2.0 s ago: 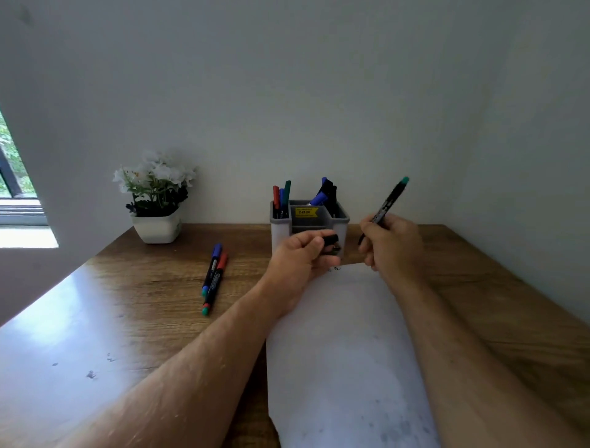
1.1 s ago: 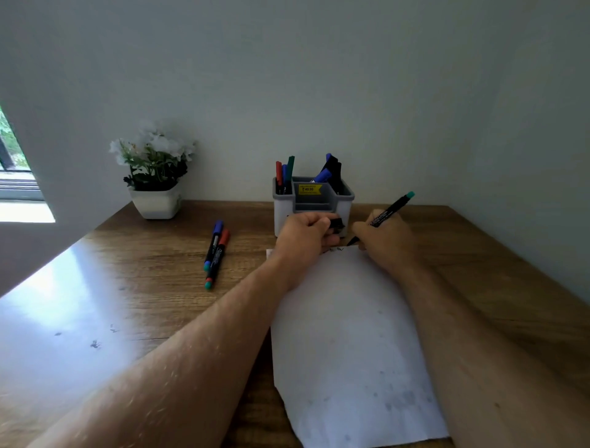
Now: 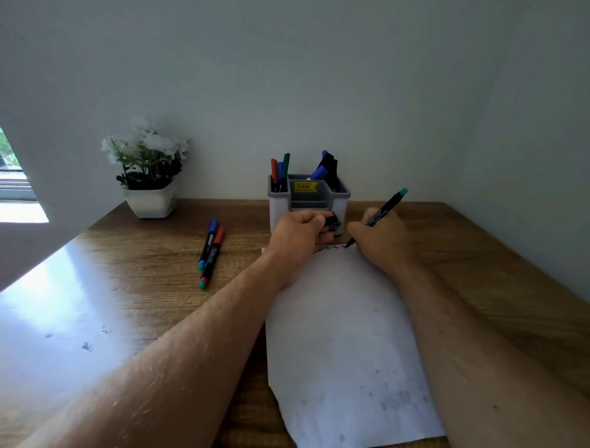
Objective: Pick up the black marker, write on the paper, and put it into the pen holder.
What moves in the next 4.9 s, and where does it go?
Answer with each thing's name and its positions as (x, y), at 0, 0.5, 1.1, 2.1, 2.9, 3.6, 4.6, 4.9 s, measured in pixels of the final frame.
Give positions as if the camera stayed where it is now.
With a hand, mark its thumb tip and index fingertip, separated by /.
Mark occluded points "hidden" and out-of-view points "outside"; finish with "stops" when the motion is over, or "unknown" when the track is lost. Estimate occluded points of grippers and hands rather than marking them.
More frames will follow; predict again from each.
black marker: (376, 218) (389, 203) (379, 198) (328, 195) (316, 199) (310, 194) (281, 167) (284, 173)
black marker cap: (330, 220) (323, 215) (323, 214) (296, 192) (291, 188) (289, 175) (279, 147) (284, 160)
left hand: (319, 219)/(334, 215) (310, 216)/(328, 210) (307, 216)/(327, 212) (287, 194)/(288, 183) (279, 181)/(275, 178) (299, 188)/(283, 168) (285, 162)/(272, 123) (285, 167)/(273, 150)
right hand: (351, 226)/(363, 234) (359, 208)/(366, 217) (344, 197)/(351, 206) (328, 196)/(328, 188) (317, 200)/(319, 197) (320, 199)/(316, 212) (321, 197)/(315, 228) (320, 197)/(316, 232)

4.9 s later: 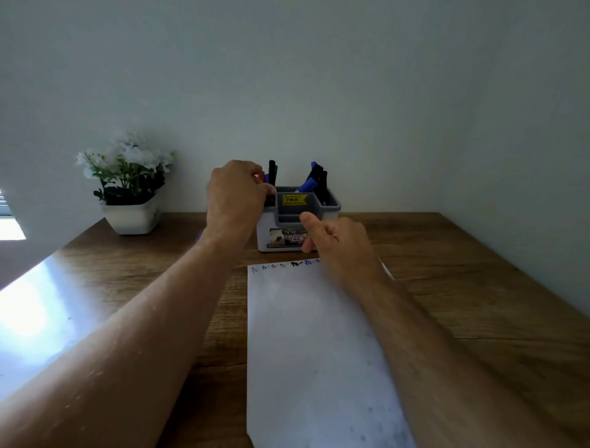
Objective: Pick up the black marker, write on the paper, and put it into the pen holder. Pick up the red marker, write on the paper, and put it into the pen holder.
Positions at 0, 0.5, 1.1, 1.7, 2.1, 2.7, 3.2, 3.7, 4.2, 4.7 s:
red marker: hidden hidden hidden hidden (235, 286) (271, 219) (316, 214) (332, 214) (329, 212) (348, 202)
red marker cap: hidden hidden hidden hidden hidden (268, 185) (295, 202) (309, 201) (298, 197) (277, 164)
left hand: (272, 180)/(259, 163) (243, 186)/(245, 177) (215, 234)/(218, 235) (222, 239)/(221, 239) (228, 239)/(230, 239) (267, 192)/(274, 172) (283, 189)/(289, 178) (296, 185)/(304, 186) (288, 184)/(298, 189) (269, 175)/(276, 172)
right hand: (307, 212)/(305, 248) (306, 212)/(304, 249) (303, 212)/(303, 250) (302, 212)/(305, 250) (302, 212)/(305, 251) (297, 197)/(285, 236) (304, 215)/(302, 212) (313, 207)/(314, 211) (305, 201)/(319, 225) (345, 188)/(326, 195)

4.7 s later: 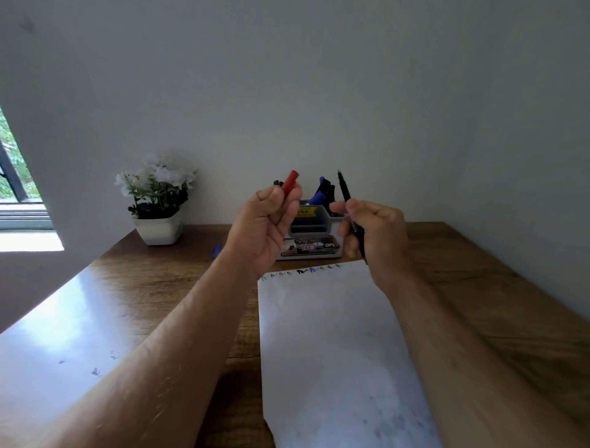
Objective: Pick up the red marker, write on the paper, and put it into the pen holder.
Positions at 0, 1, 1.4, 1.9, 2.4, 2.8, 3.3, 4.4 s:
red marker: (352, 214) (380, 245) (378, 241) (374, 242) (376, 241) (378, 240) (388, 223) (344, 221)
red marker cap: (289, 182) (320, 234) (323, 234) (322, 235) (322, 236) (322, 235) (322, 237) (315, 218)
left hand: (282, 191)/(288, 188) (310, 238)/(329, 235) (312, 237)/(333, 235) (311, 238)/(332, 236) (311, 239)/(332, 237) (311, 239)/(332, 236) (310, 240)/(330, 236) (298, 207)/(313, 215)
right hand: (350, 201)/(333, 208) (355, 249)/(352, 252) (354, 252)/(359, 258) (351, 251)/(358, 256) (353, 250)/(359, 256) (355, 249)/(362, 254) (355, 226)/(365, 232) (352, 210)/(358, 219)

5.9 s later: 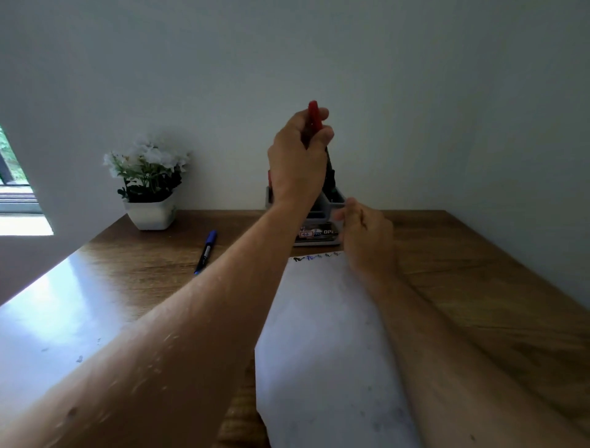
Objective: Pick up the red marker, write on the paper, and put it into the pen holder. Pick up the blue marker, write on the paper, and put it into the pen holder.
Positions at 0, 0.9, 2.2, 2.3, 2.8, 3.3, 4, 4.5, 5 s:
red marker: (325, 150) (335, 187) stops
blue marker: (205, 255) (205, 255) (208, 265) (208, 266) (224, 173) (321, 198) (333, 201) (350, 206) (369, 197)
red marker cap: (315, 115) (336, 179) stops
blue marker cap: (211, 237) (211, 237) hidden hidden (222, 141) (298, 179) (318, 190) (320, 186) (297, 161)
left hand: (324, 128)/(321, 113) (328, 176)/(327, 176) (240, 236)/(238, 229) (241, 234)/(241, 232) (233, 156)/(216, 129) (293, 153)/(308, 172) (308, 176)/(312, 175) (308, 171)/(312, 173) (286, 173)/(290, 169)
right hand: (354, 198)/(336, 214) (347, 194)/(331, 229) (337, 200)/(327, 235) (337, 200)/(327, 234) (347, 190)/(332, 228) (332, 199)/(323, 213) (327, 200)/(323, 210) (327, 192)/(345, 224) (363, 195)/(362, 174)

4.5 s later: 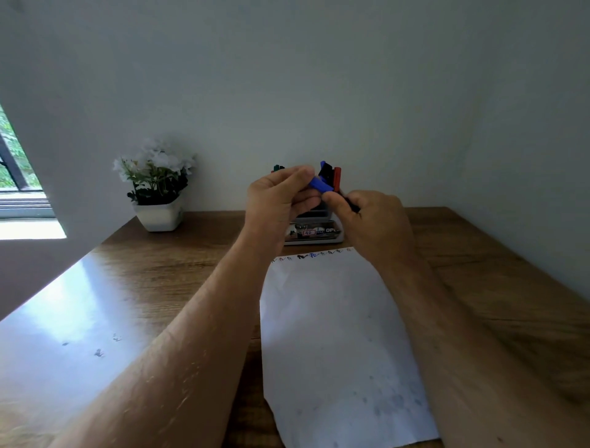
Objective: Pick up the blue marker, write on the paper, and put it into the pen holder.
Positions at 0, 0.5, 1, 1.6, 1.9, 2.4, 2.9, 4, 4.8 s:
blue marker: (350, 204) (369, 195) (384, 198) (389, 221) (386, 221) (388, 221) (389, 221) (385, 202) (383, 206)
blue marker cap: (321, 186) (298, 162) (315, 209) (328, 221) (329, 223) (329, 224) (329, 224) (317, 210) (322, 214)
left hand: (309, 171)/(313, 173) (288, 173)/(292, 169) (319, 191)/(325, 201) (341, 217)/(340, 234) (342, 220)/(339, 235) (342, 220)/(338, 235) (342, 220)/(340, 234) (321, 212)/(324, 218) (326, 219)/(329, 223)
right hand: (328, 191)/(346, 221) (364, 194)/(362, 172) (370, 206)/(365, 219) (367, 232)/(367, 240) (365, 232)/(365, 241) (367, 231)/(371, 239) (368, 231)/(371, 238) (355, 197)/(353, 202) (351, 203)/(345, 208)

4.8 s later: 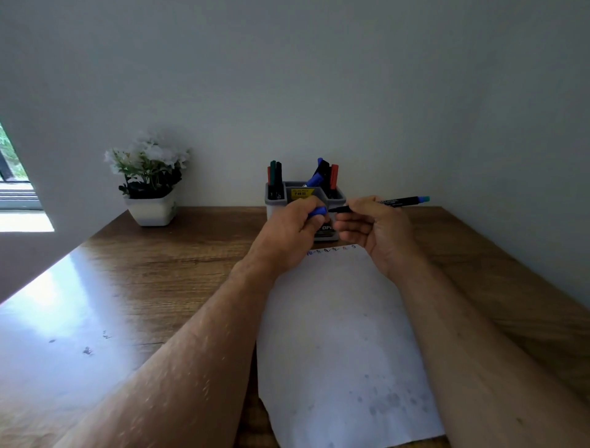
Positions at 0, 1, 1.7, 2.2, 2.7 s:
blue marker: (381, 205) (333, 206) (306, 188) (266, 153) (277, 178)
blue marker cap: (319, 212) (301, 197) (283, 156) (255, 123) (276, 165)
left hand: (322, 217)/(326, 221) (288, 188)/(294, 183) (289, 167)/(277, 129) (257, 132)/(256, 98) (265, 162)/(258, 155)
right hand: (349, 201)/(342, 206) (333, 205)/(338, 207) (326, 191)/(321, 205) (338, 186)/(326, 209) (344, 170)/(335, 190)

